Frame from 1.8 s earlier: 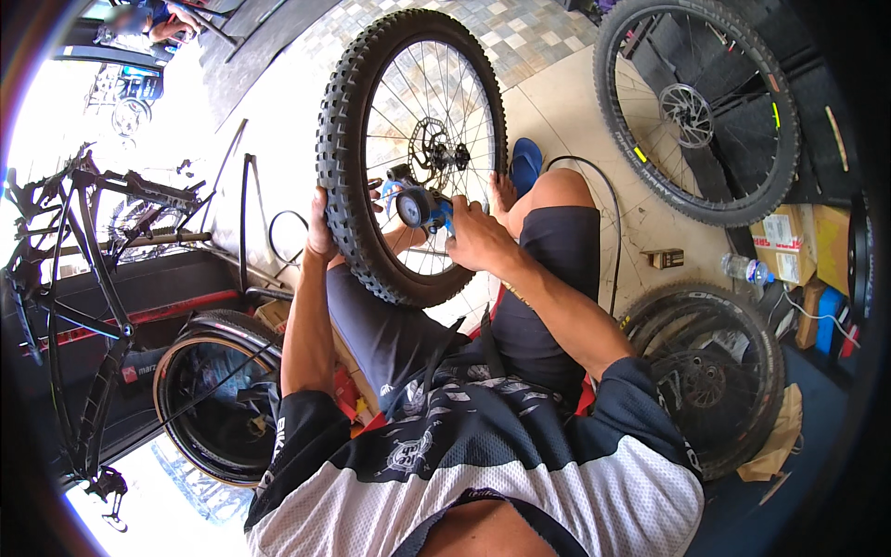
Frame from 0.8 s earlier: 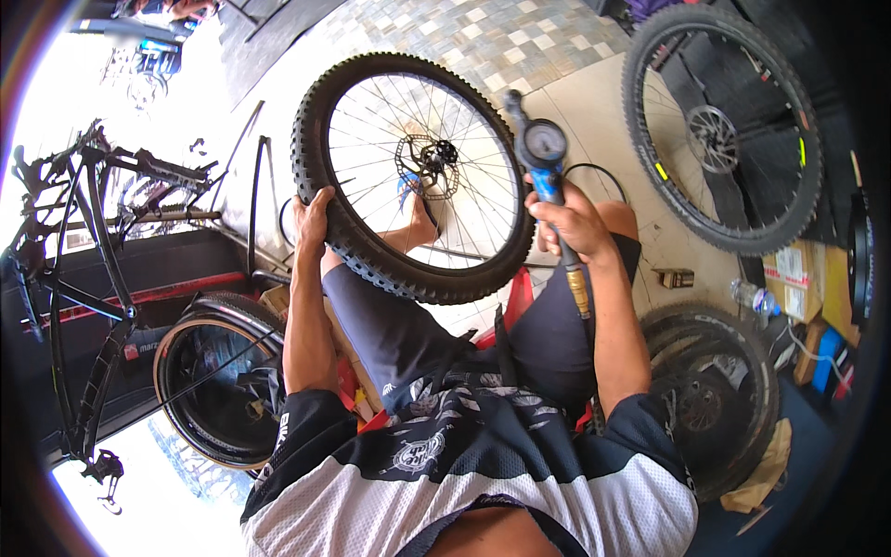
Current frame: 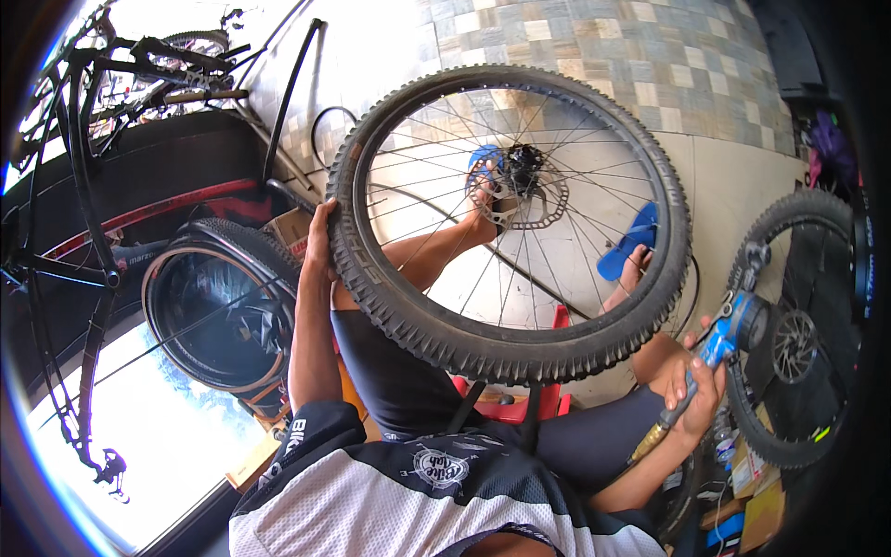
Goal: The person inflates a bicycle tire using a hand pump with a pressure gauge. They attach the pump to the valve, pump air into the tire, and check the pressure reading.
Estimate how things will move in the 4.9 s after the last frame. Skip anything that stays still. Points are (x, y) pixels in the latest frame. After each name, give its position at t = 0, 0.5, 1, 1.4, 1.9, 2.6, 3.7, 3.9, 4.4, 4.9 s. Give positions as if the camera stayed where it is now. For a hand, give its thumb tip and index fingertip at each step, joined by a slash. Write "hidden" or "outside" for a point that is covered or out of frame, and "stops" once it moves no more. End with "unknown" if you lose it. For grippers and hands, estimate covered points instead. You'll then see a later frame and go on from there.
bicycle wheel with knobby black tire: (511, 216) (507, 216) (500, 210) (488, 189) (616, 133) (572, 321) (472, 198) (473, 201) (483, 203) (482, 204)
blue tire inflator with pressure gauge: (721, 343) (716, 330) (709, 319) (715, 322) (728, 340) (729, 337) (723, 342) (723, 329) stops
left hand: (331, 199)/(353, 211) (332, 202)/(355, 214) (335, 201)/(357, 213) (354, 159)/(359, 173) (524, 301)/(448, 238) (459, 395)/(414, 250) (316, 185)/(322, 189) (316, 189)/(324, 195) stops
right hand: (697, 362)/(708, 320) (692, 350)/(701, 309) (685, 342)/(693, 298) (692, 340)/(701, 298) (705, 354)/(713, 318) (712, 345)/(717, 317) (708, 353)/(713, 316) (703, 348)/(708, 310) stops

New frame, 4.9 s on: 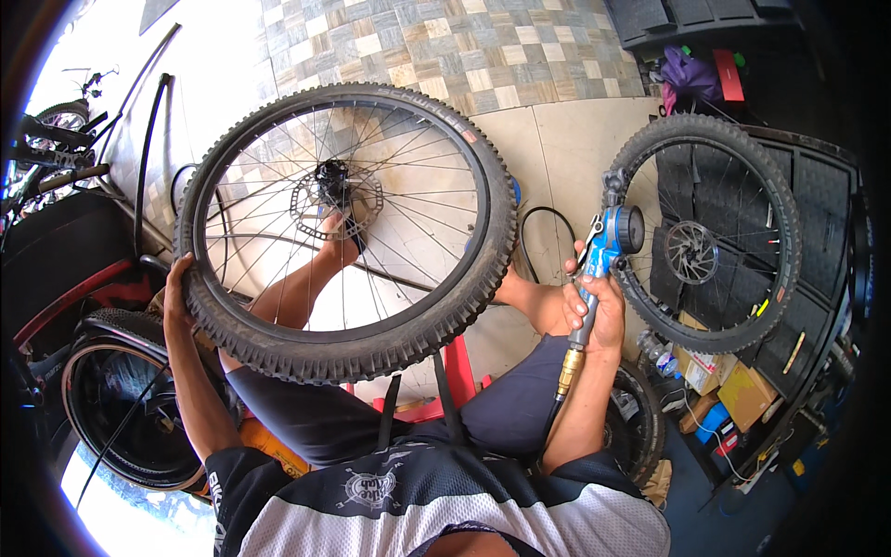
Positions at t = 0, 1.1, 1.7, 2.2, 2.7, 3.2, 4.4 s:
bicycle wheel with knobby black tire: (344, 224) (338, 220) (363, 135) (270, 110) (265, 142) (265, 135) (269, 135)
blue tire inflator with pressure gauge: (601, 256) (599, 253) (570, 233) (573, 309) (639, 340) (616, 349) (620, 234)
left hand: (189, 255)/(198, 260) (189, 244)/(196, 243) (266, 70)/(225, 31) (178, 137)/(156, 94) (208, 177)/(173, 138) (198, 179)/(165, 144) (182, 198)/(158, 169)
right hand: (588, 278)/(580, 245) (585, 273)/(578, 244) (557, 252)/(546, 229) (561, 318)/(549, 310) (619, 373)/(607, 342) (595, 379)/(585, 353) (604, 287)/(576, 236)

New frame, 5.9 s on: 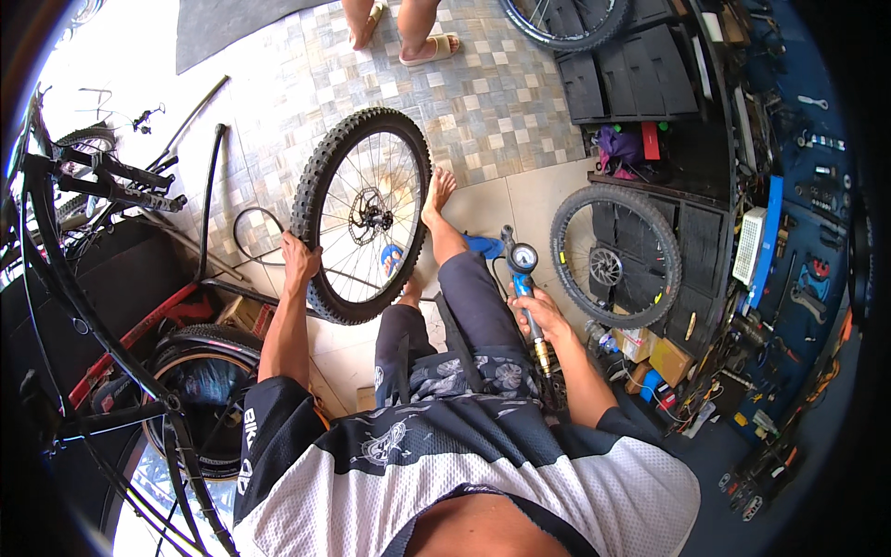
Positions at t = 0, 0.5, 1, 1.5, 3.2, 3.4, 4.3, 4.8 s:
bicycle wheel with knobby black tire: (363, 214) (367, 208) (367, 208) (359, 223) (367, 228) (368, 217) (371, 216) (368, 242)
blue tire inflator with pressure gauge: (522, 284) (534, 237) (563, 280) (541, 309) (541, 312) (544, 274) (540, 355) (525, 352)
left hand: (318, 249)/(290, 234) (320, 242)/(294, 222) (322, 234)/(295, 210) (318, 235)/(291, 213) (322, 267)/(293, 255) (322, 257)/(293, 244) (319, 239)/(290, 226) (300, 269)/(286, 273)
right hand: (516, 304)/(511, 289) (525, 251)/(522, 244) (551, 293)/(553, 284) (531, 325)/(531, 314) (530, 329)/(530, 315) (534, 296)/(534, 281) (530, 366)/(532, 357) (518, 361)/(522, 354)

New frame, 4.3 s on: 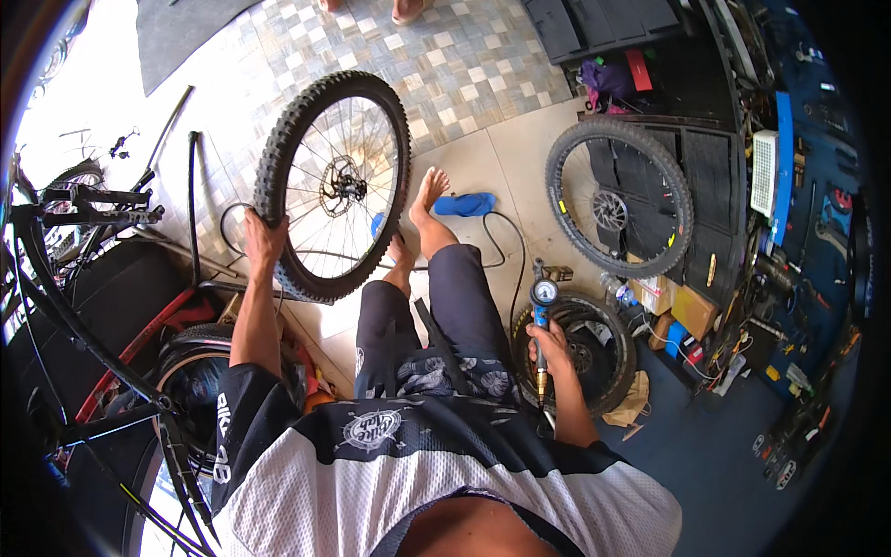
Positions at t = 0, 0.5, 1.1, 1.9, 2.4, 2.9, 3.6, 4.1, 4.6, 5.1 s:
bicycle wheel with knobby black tire: (336, 187) (346, 216) (391, 228) stops
blue tire inflator with pressure gauge: (540, 315) (524, 313) (543, 292) (530, 288) (529, 288) (527, 289) (525, 282) (524, 283) (521, 285) (524, 291)
left hand: (285, 220)/(255, 212) (277, 254)/(267, 261) (336, 307)/(341, 312) (338, 312)/(345, 317) (338, 310)/(345, 315) (339, 307)/(346, 313) (339, 308)/(345, 313) (338, 306)/(344, 312) (337, 306)/(343, 311) (330, 311)/(343, 311)
right hand: (529, 329)/(532, 318) (517, 324)/(522, 316) (536, 304)/(540, 298) (525, 300)/(529, 292) (524, 300)/(527, 290) (523, 301)/(527, 290) (520, 295)/(522, 285) (519, 295)/(522, 285) (516, 296)/(520, 287) (520, 304)/(522, 295)

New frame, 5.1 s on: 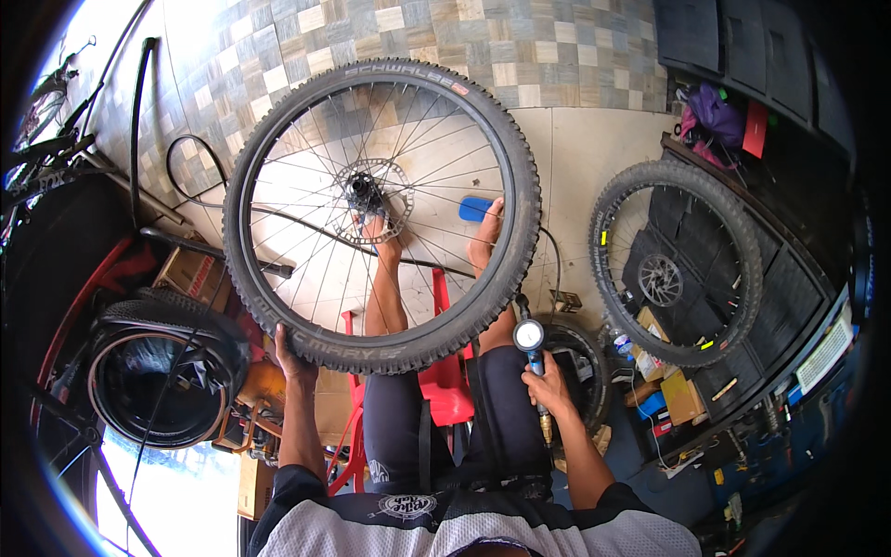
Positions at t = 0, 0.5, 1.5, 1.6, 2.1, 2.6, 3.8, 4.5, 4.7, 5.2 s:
bicycle wheel with knobby black tire: (380, 213) (380, 212) (363, 210) (338, 204) (251, 181) (255, 192) (262, 182) (259, 173) (262, 179) (260, 172)
blue tire inflator with pressure gauge: (535, 359) (532, 362) (537, 359) (541, 359) (565, 382) (539, 405) (547, 398) (619, 364) (566, 393) (580, 364)
left hand: (277, 325)/(295, 322) (277, 325)/(295, 321) (308, 336)/(289, 325) (284, 327)/(255, 316) (184, 244)/(144, 194) (188, 237)/(143, 188) (189, 230)/(148, 179) (190, 222)/(148, 170) (189, 230)/(146, 180) (187, 229)/(145, 180)
right hand: (525, 377)/(530, 361) (523, 378)/(530, 359) (527, 374)/(533, 361) (531, 374)/(538, 360) (550, 400)/(563, 379) (528, 422)/(544, 398) (536, 415)/(553, 392) (595, 384)/(619, 349) (551, 409)/(570, 387) (567, 387)/(589, 356)

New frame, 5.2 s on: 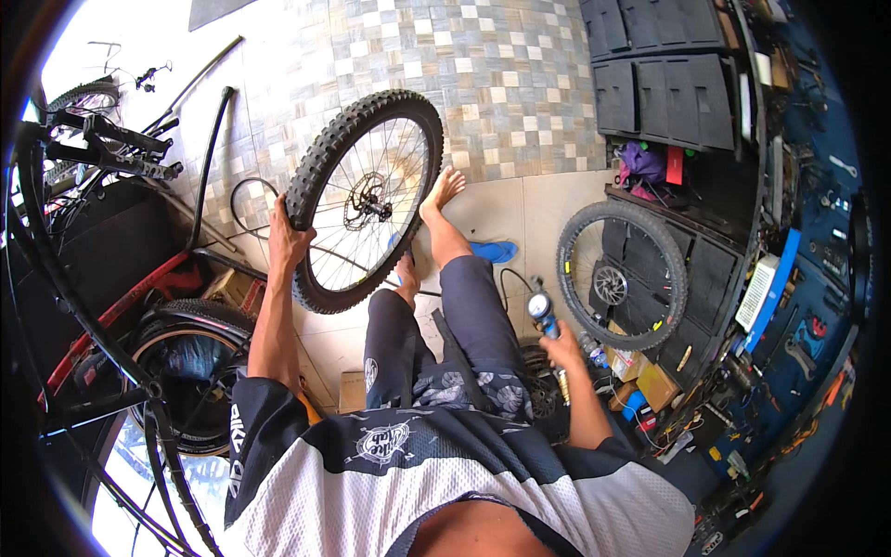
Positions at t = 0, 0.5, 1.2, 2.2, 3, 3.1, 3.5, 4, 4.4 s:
bicycle wheel with knobby black tire: (363, 201) (362, 202) (365, 242) (391, 249) (490, 209) (510, 216) (554, 230) (564, 238) (562, 240)
blue tire inflator with pressure gauge: (548, 326) (547, 374) (530, 380) (535, 356) (552, 358) (576, 361) (674, 386) (677, 386) (662, 377)
left hand: (308, 226)/(281, 190) (300, 221)/(276, 187) (284, 269)/(278, 276) (318, 307)/(325, 311) (470, 232)/(436, 202) (496, 233)/(474, 202) (544, 220)/(543, 190) (564, 223)/(557, 196) (563, 227)/(553, 200)
right hand: (541, 340)/(554, 323) (537, 385)/(548, 376) (525, 391)/(535, 380) (529, 367)/(536, 353) (545, 365)/(560, 357) (569, 366)/(586, 360) (671, 380)/(673, 384) (678, 383)/(677, 383) (663, 372)/(664, 373)

